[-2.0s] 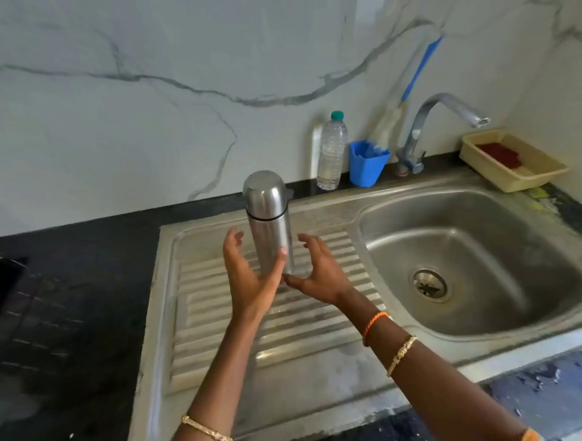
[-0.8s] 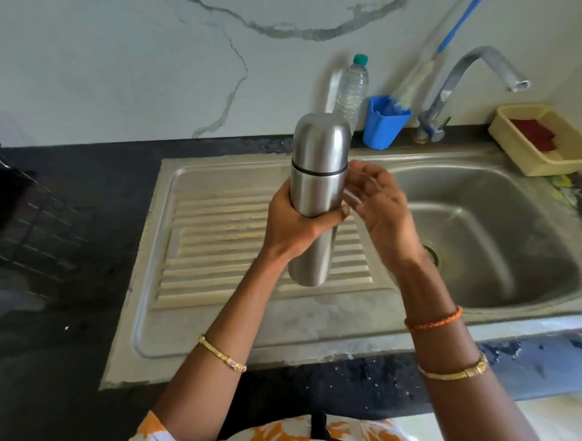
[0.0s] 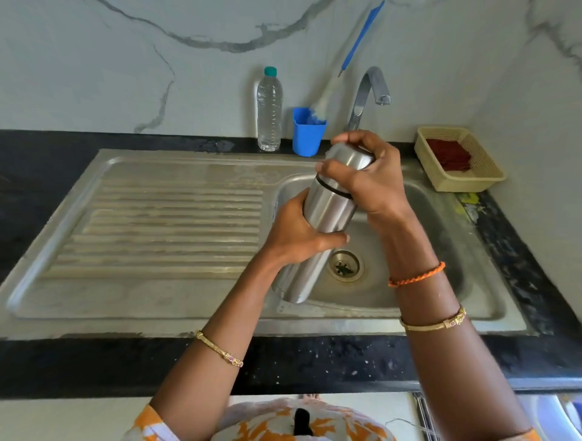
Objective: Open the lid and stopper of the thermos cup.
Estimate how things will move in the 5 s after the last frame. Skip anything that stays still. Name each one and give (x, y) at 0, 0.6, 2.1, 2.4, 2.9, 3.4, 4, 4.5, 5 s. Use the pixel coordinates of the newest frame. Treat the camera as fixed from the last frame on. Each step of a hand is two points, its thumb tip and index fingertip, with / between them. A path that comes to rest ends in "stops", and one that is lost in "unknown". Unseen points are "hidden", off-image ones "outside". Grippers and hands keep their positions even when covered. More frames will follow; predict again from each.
stainless steel thermos body: (316, 241) (362, 244) (284, 218) (281, 221) (288, 219) (249, 211) (194, 223) (200, 226) (250, 218)
steel cup-shaped thermos lid: (344, 166) (382, 152) (298, 131) (301, 131) (319, 116) (300, 161) (237, 195) (231, 197) (231, 197)
black thermos stopper: hidden hidden hidden hidden (310, 147) (247, 142) (176, 159) (187, 162) (256, 143)
left hand: (346, 237)/(334, 203) (392, 231)/(384, 210) (310, 207)/(308, 188) (304, 213)/(309, 194) (312, 214)/(309, 195) (273, 206)/(261, 180) (216, 213)/(197, 190) (225, 220)/(205, 194) (279, 211)/(259, 177)
right hand: (318, 166)/(334, 143) (371, 158)/(340, 124) (295, 143)/(285, 109) (305, 146)/(279, 109) (331, 104)/(301, 104) (298, 153)/(293, 155) (226, 214)/(241, 190) (228, 208)/(251, 176) (224, 150)/(244, 127)

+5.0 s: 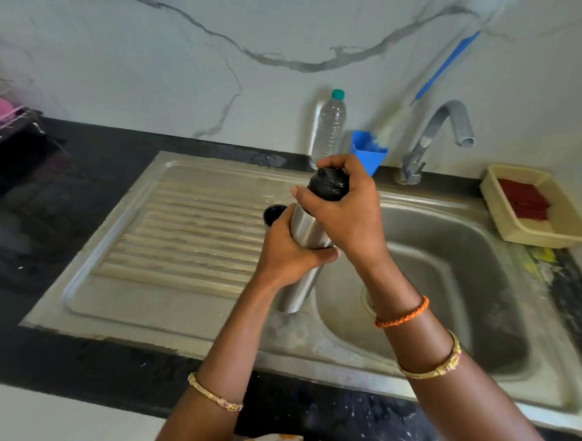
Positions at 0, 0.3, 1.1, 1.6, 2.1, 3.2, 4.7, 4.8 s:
stainless steel thermos body: (305, 255) (343, 272) (373, 270) (380, 264) (387, 283) (372, 262) (260, 264) (265, 261)
black thermos stopper: (328, 184) (374, 195) (420, 189) (421, 191) (447, 200) (449, 188) hidden hidden
left hand: (337, 252)/(320, 212) (373, 277)/(363, 238) (412, 274)/(399, 236) (421, 263)/(400, 229) (421, 289)/(424, 262) (395, 284)/(390, 243) (288, 270)/(264, 234) (296, 267)/(271, 233)
right hand: (294, 187)/(318, 164) (345, 205)/(356, 185) (392, 195)/(408, 168) (408, 199)/(400, 167) (428, 218)/(422, 180) (462, 216)/(461, 168) (286, 248)/(297, 227) (305, 235)/(303, 222)

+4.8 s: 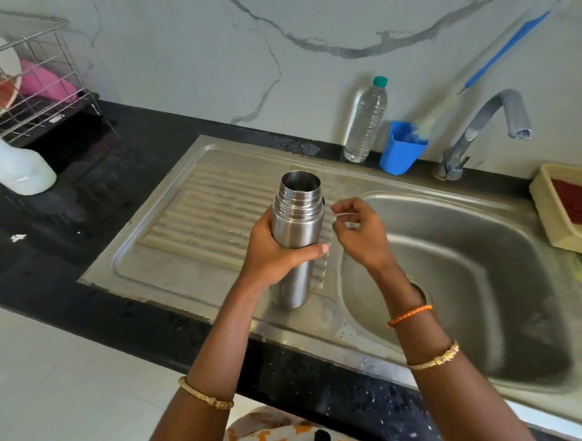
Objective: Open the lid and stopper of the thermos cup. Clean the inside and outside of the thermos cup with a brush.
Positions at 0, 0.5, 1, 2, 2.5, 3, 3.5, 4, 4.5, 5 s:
stainless steel thermos body: (296, 241) (385, 245) (492, 313) (517, 333) (505, 327) (533, 292) (513, 284) (476, 274) (462, 249) (448, 264)
left hand: (326, 249)/(302, 215) (422, 253)/(401, 220) (517, 276)/(494, 286) (529, 292)/(506, 303) (502, 274)/(480, 283) (457, 249)/(450, 282) (471, 252)/(480, 263) (472, 247)/(456, 258) (488, 266)/(469, 245) (481, 256)/(454, 235)
right hand: (335, 221)/(334, 207) (352, 277)/(383, 236) (469, 311)/(484, 294) (499, 319)/(498, 320) (514, 305)/(484, 322) (546, 282)/(489, 303) (522, 268)/(491, 274) (470, 263)/(473, 264) (452, 283)/(475, 245) (443, 286)/(449, 252)

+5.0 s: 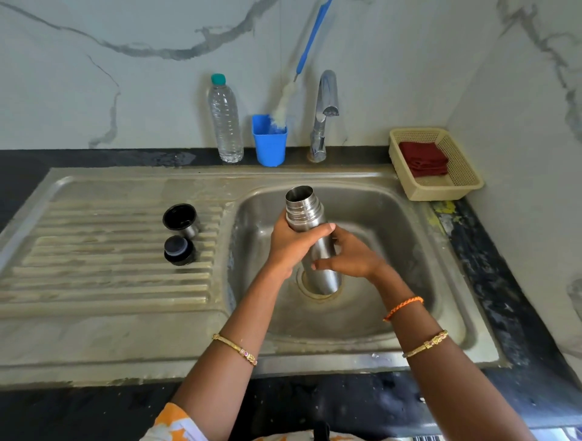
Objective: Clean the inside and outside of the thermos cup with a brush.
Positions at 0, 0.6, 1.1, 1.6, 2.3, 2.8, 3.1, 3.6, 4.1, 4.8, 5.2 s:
stainless steel thermos body: (314, 242) (275, 230) (267, 204) (265, 195) (259, 194) (255, 193) (255, 195) (257, 203) (270, 235) (294, 258) (302, 275)
blue and white bottle brush: (296, 79) (296, 79) (296, 77) (294, 56) (280, 75) (284, 80) (281, 76) (308, 23) (402, 90) (459, 170) (416, 163)
left hand: (333, 228)/(314, 213) (294, 208)/(277, 200) (282, 174)/(264, 172) (278, 171)/(263, 167) (274, 168)/(258, 162) (269, 169)/(253, 162) (269, 171)/(251, 164) (279, 186)/(258, 173) (297, 225)/(276, 207) (323, 265)/(312, 233) (330, 279)/(319, 249)
right hand: (313, 264)/(318, 230) (312, 175)/(308, 180) (278, 97)/(296, 106) (276, 80)/(283, 83) (268, 99)/(277, 95) (271, 102)/(278, 101) (271, 100)/(276, 101) (282, 47)/(291, 51) (340, 96)/(351, 101) (397, 188)/(411, 184) (368, 200)/(375, 190)

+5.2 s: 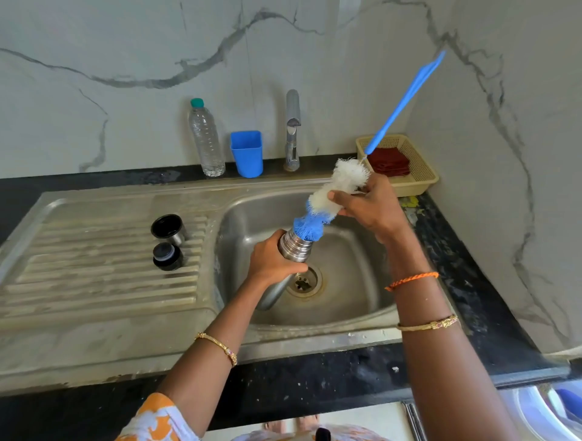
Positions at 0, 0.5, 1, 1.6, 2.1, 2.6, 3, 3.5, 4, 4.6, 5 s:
stainless steel thermos body: (282, 269) (290, 269) (293, 259) (297, 228) (278, 234) (270, 237) (256, 226) (291, 232) (285, 227) (282, 224) (278, 214)
blue and white bottle brush: (363, 159) (341, 193) (344, 185) (413, 192) (369, 232) (356, 247) (340, 260) (325, 261) (331, 256) (327, 254) (324, 255)
left hand: (307, 270)/(295, 245) (313, 270)/(304, 241) (320, 260)/(306, 233) (298, 225)/(269, 235) (295, 210)/(304, 222) (288, 217)/(289, 229) (274, 211)/(272, 221) (306, 221)/(304, 231) (305, 215)/(302, 227) (296, 213)/(295, 221) (291, 205)/(296, 208)
right hand: (329, 195)/(335, 186) (315, 225)/(318, 211) (312, 220)/(318, 207) (329, 211)/(346, 203) (362, 254)/(359, 262) (385, 244)/(382, 242) (361, 270)/(358, 280) (334, 264)/(332, 276) (344, 255)/(348, 265) (337, 260)/(338, 269) (335, 259)/(331, 272)

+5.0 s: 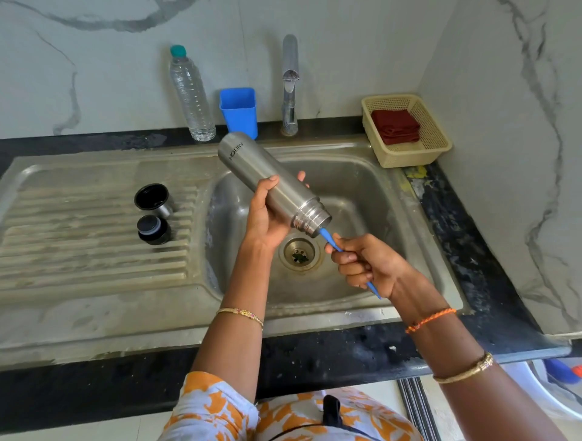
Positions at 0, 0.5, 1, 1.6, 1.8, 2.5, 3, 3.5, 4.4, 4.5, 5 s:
stainless steel thermos body: (273, 184) (275, 196) (269, 208) (283, 201) (287, 195) (287, 191) (292, 200) (276, 209) (274, 201) (269, 197) (274, 192)
blue and white bottle brush: (322, 231) (329, 229) (327, 234) (348, 216) (347, 192) (337, 170) (342, 176) (325, 194) (322, 185) (322, 189) (336, 191)
left hand: (287, 175)/(292, 177) (287, 179)/(287, 192) (287, 191)/(278, 208) (286, 225)/(296, 180) (296, 217)/(296, 174) (304, 211)/(293, 167) (302, 220)/(289, 179) (291, 228)/(280, 188) (284, 224)/(281, 183) (283, 217)/(277, 177) (285, 209)/(281, 174)
right hand: (334, 235)/(329, 249) (340, 234)/(338, 246) (342, 237)/(342, 236) (352, 220)/(356, 216) (355, 189)/(363, 188) (364, 153)/(369, 152) (371, 153)/(375, 152) (347, 186)/(349, 183) (343, 179)/(339, 177) (340, 182)/(343, 182) (341, 185)/(357, 202)

